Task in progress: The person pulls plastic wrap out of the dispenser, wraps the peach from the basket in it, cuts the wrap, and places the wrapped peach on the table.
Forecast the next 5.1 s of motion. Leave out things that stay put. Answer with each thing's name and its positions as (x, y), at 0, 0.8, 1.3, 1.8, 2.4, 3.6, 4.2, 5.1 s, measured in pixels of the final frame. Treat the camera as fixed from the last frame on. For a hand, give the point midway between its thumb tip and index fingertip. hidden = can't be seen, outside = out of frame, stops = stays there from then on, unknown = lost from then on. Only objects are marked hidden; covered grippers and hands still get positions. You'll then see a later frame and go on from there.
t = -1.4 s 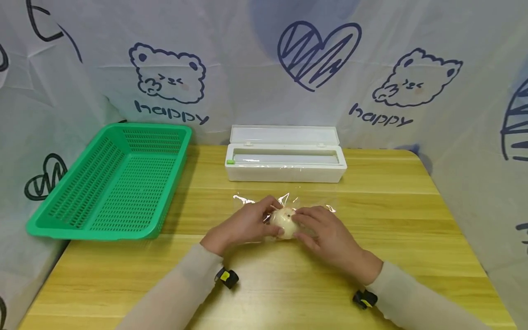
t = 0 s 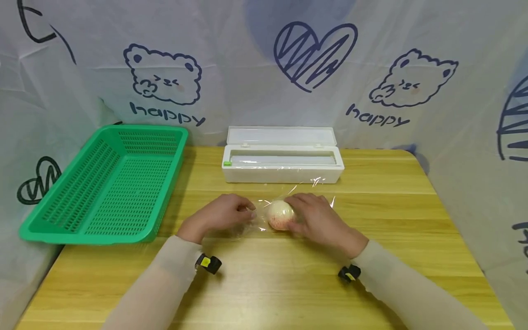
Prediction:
peach: (280, 215) (283, 212) (286, 210) (282, 205) (281, 196) (281, 189) stops
clear plastic wrap sheet: (284, 203) (282, 198) (284, 199) (282, 194) (282, 190) (279, 184) (276, 183) (273, 182)
left hand: (255, 211) (276, 207) (282, 208) (281, 199) (279, 190) (276, 187) (275, 186) (264, 178)
right hand: (283, 210) (283, 206) (281, 203) (291, 191) (283, 196) (282, 188) (282, 185) (285, 180)

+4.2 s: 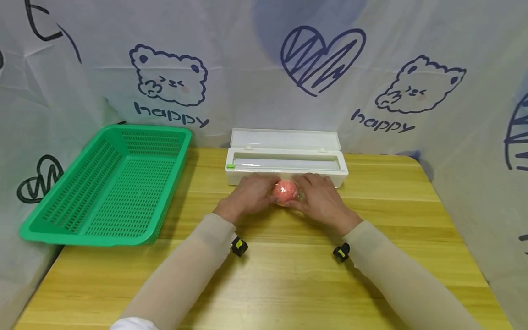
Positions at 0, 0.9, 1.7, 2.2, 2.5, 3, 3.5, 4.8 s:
clear plastic wrap sheet: (285, 190) (284, 189) (265, 185) stops
left hand: (278, 189) (267, 181) (230, 165) (237, 165) stops
right hand: (285, 189) (288, 184) (275, 163) (256, 159) (243, 160) (229, 165) (230, 166) (238, 169)

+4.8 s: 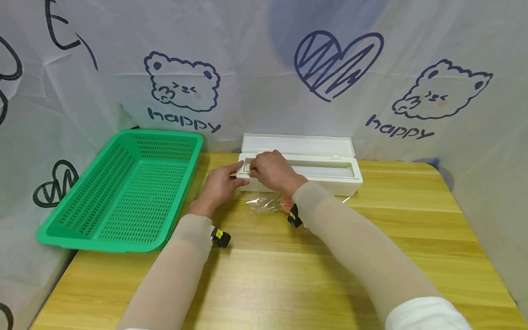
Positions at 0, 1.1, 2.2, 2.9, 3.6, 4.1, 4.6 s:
clear plastic wrap sheet: (269, 203) (269, 203) (269, 203) (269, 203) (269, 203) (294, 201) (294, 204)
green slide cutter: (249, 172) (282, 174) (330, 176) hidden hidden (358, 177) (358, 177)
left hand: (245, 170) (245, 169) (245, 170) (245, 170) (244, 167) (267, 183) (276, 189)
right hand: (249, 174) (278, 175) (325, 177) unknown

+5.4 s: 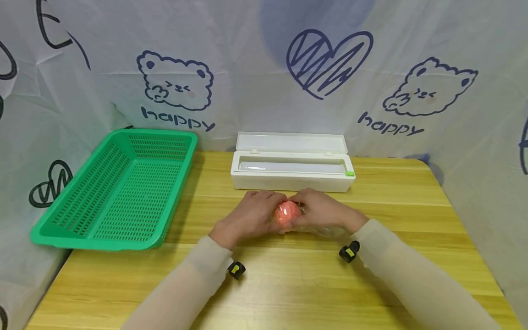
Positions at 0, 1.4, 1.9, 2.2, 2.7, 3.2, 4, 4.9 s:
peach: (288, 214) (285, 213) (284, 213) (283, 214) (285, 214) (284, 214) (282, 204) (295, 214)
clear plastic wrap sheet: (291, 215) (300, 212) (306, 211) (304, 211) (308, 211) (307, 210) (299, 194) (310, 202)
right hand: (284, 212) (307, 205) (333, 204) (331, 206) (339, 204) (341, 200) (313, 210) (292, 213)

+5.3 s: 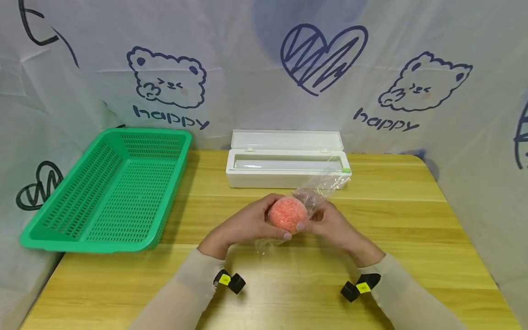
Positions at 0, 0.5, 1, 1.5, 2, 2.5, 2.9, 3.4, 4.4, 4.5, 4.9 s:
peach: (288, 215) (285, 219) (290, 226) (294, 226) (295, 222) (298, 223) (295, 215) (284, 196) (290, 200) stops
clear plastic wrap sheet: (307, 199) (304, 206) (303, 212) (303, 218) (302, 218) (303, 221) (300, 214) (286, 196) (292, 201) stops
left hand: (288, 215) (287, 219) (288, 225) (291, 225) (289, 220) (291, 221) (288, 213) (279, 197) (288, 202) (288, 202) (287, 197)
right hand: (290, 207) (311, 176) (314, 178) (302, 188) (291, 196) (286, 200) (287, 198) (290, 185) (297, 179) stops

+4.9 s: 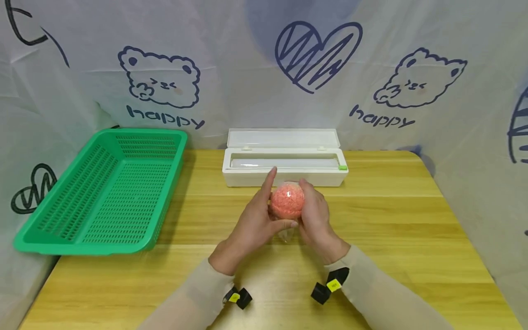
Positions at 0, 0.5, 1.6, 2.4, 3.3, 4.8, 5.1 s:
peach: (287, 201) (286, 196) (280, 193) (281, 209) (260, 202) (255, 202) (260, 205)
clear plastic wrap sheet: (288, 204) (287, 200) (285, 204) (292, 216) (285, 196) stops
left hand: (284, 196) (286, 197) (278, 194) (281, 194) (263, 194) (257, 199) (261, 201)
right hand: (293, 180) (289, 175) (282, 177) (277, 187) (312, 180) stops

